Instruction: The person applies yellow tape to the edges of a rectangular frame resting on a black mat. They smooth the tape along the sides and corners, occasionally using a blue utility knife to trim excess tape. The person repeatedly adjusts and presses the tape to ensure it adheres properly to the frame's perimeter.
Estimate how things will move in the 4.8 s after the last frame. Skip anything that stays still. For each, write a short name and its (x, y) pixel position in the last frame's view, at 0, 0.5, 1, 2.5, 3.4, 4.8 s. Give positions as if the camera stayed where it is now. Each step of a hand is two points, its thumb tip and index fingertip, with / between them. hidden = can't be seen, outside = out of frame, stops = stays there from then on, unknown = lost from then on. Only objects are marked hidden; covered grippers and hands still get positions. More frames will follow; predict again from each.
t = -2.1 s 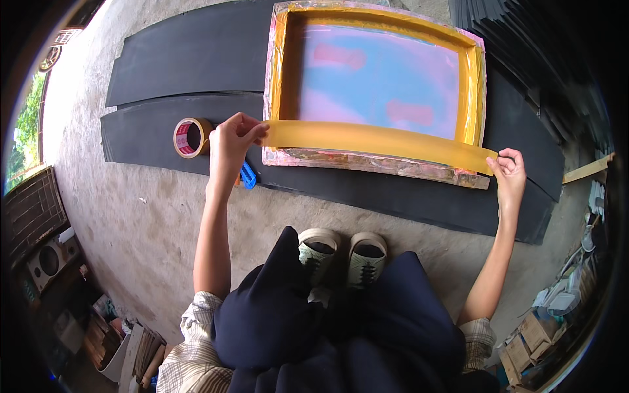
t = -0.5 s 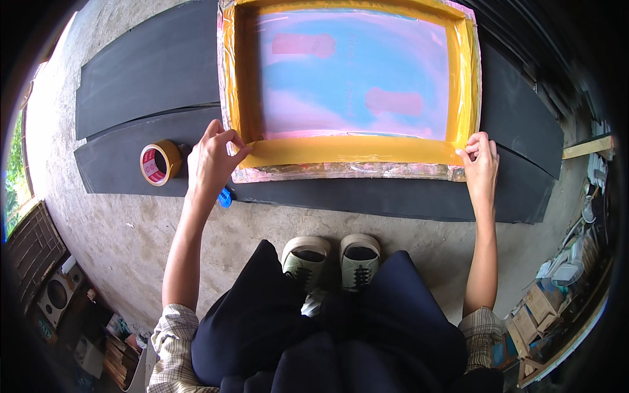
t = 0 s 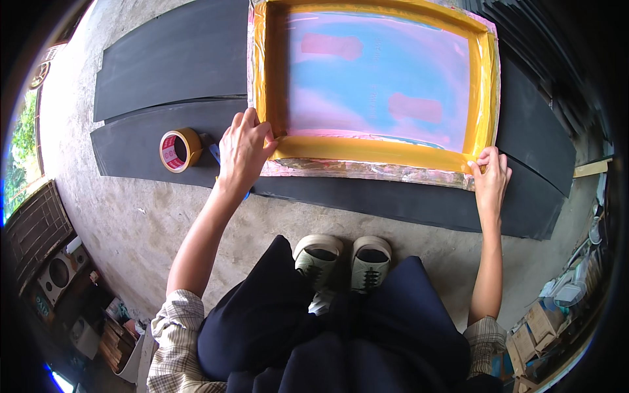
right hand: (474, 165)/(482, 156) (481, 161)/(489, 154) (474, 163)/(481, 155) (473, 162)/(478, 153) (472, 161)/(476, 151) (472, 158)/(477, 138)

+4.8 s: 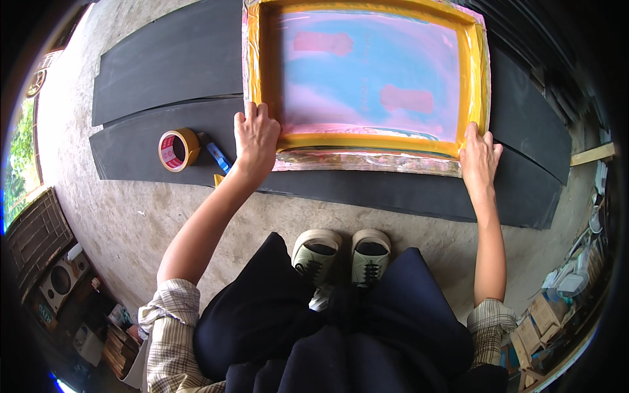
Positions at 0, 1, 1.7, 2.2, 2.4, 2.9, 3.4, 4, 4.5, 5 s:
left hand: (267, 141)/(265, 132) (276, 144)/(273, 128) (280, 131)/(269, 114) (278, 144)/(301, 138) (273, 152)/(295, 150) (307, 144)/(306, 105) (324, 152)/(346, 95) (325, 154)/(357, 135) (363, 158)/(405, 150) (386, 157)/(420, 152)
right hand: (467, 148)/(471, 128) (473, 150)/(480, 134) (436, 129)/(441, 119) (445, 139)/(449, 131) (461, 149)/(465, 141) (470, 162)/(473, 155) (470, 172)/(473, 169) (473, 182)/(477, 178) (479, 197)/(483, 193) (472, 216)/(478, 213)

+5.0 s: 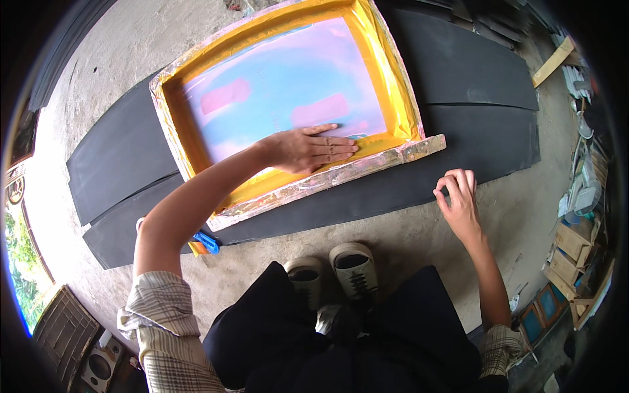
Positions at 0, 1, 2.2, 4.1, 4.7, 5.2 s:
left hand: (325, 173)/(355, 154) (362, 153)/(385, 138) (361, 152)/(386, 139) (370, 146)/(396, 137) (374, 147)/(395, 137) (376, 149)/(395, 136)
right hand: (438, 193)/(441, 188) (403, 132)/(399, 118) (399, 138)/(403, 125) (429, 144)/(433, 133) (401, 133)/(403, 120) (409, 134)/(410, 121)

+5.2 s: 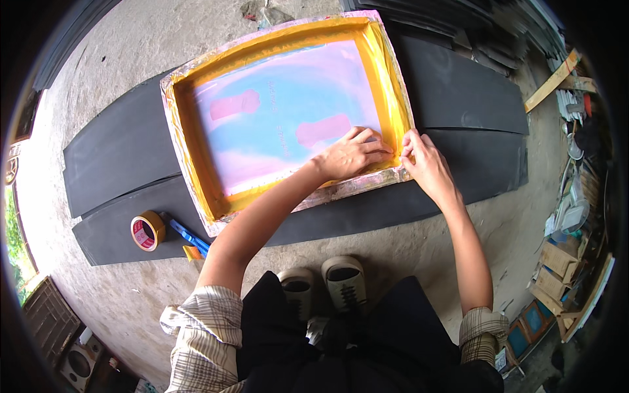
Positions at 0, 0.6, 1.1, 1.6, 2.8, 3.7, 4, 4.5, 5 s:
left hand: (374, 167)/(392, 156) (373, 164)/(390, 158) (372, 166)/(392, 157) (375, 167)/(395, 158) (377, 173)/(393, 136) (393, 165)/(390, 153) (384, 181)/(393, 165) (386, 180)/(394, 171) (396, 162)/(387, 152)
right hand: (405, 155)/(408, 143) (409, 146)/(414, 133) (435, 145)/(435, 142) (433, 147)/(434, 144) (409, 159)/(404, 152) (415, 153)/(418, 144) stops

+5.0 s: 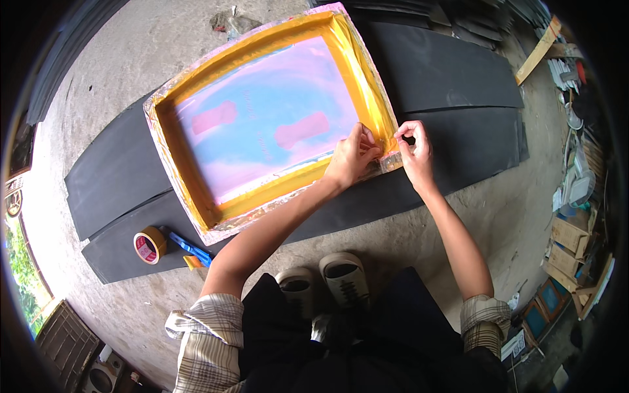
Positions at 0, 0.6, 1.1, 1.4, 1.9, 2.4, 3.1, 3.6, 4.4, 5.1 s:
strip of yellow tape: (300, 180) (300, 180) (297, 181) (298, 180) (298, 180) (293, 181) (294, 181) (296, 181) (291, 181) (281, 188)
left hand: (381, 152)/(371, 143) (371, 168)/(380, 152) (359, 181)/(363, 157) (361, 178)/(364, 157) (357, 176)/(357, 164) (335, 187)/(333, 171) (342, 189)/(345, 167) (362, 178)/(368, 162) (325, 191)/(326, 175) (293, 212)/(282, 190)

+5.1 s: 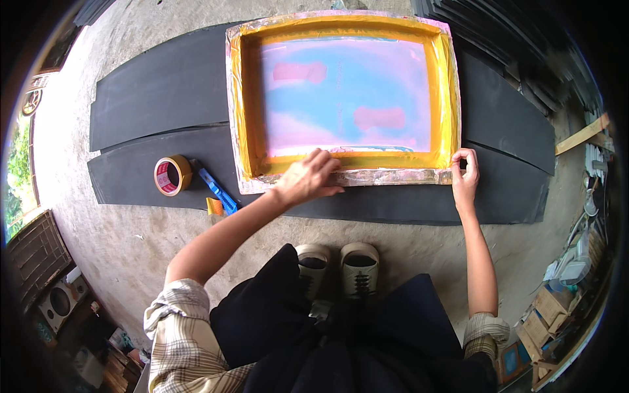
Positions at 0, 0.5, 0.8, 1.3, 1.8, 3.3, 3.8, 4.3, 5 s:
strip of yellow tape: (349, 161) (348, 161) (347, 161) (333, 162) stops
left hand: (338, 190)/(336, 165) (399, 187)/(400, 161) (379, 187)/(381, 163) (294, 194)/(299, 166) (303, 192)/(302, 170) (268, 196)/(267, 173) (269, 197)/(263, 171) (263, 196)/(262, 171) (262, 200)/(259, 172)
right hand: (455, 162)/(456, 158) (455, 163)/(455, 158) (455, 163)/(456, 159) (344, 186)/(341, 159) (323, 193)/(306, 158) (306, 191)/(285, 155) (287, 191)/(267, 155) (275, 191)/(264, 150) (282, 178)/(268, 143)

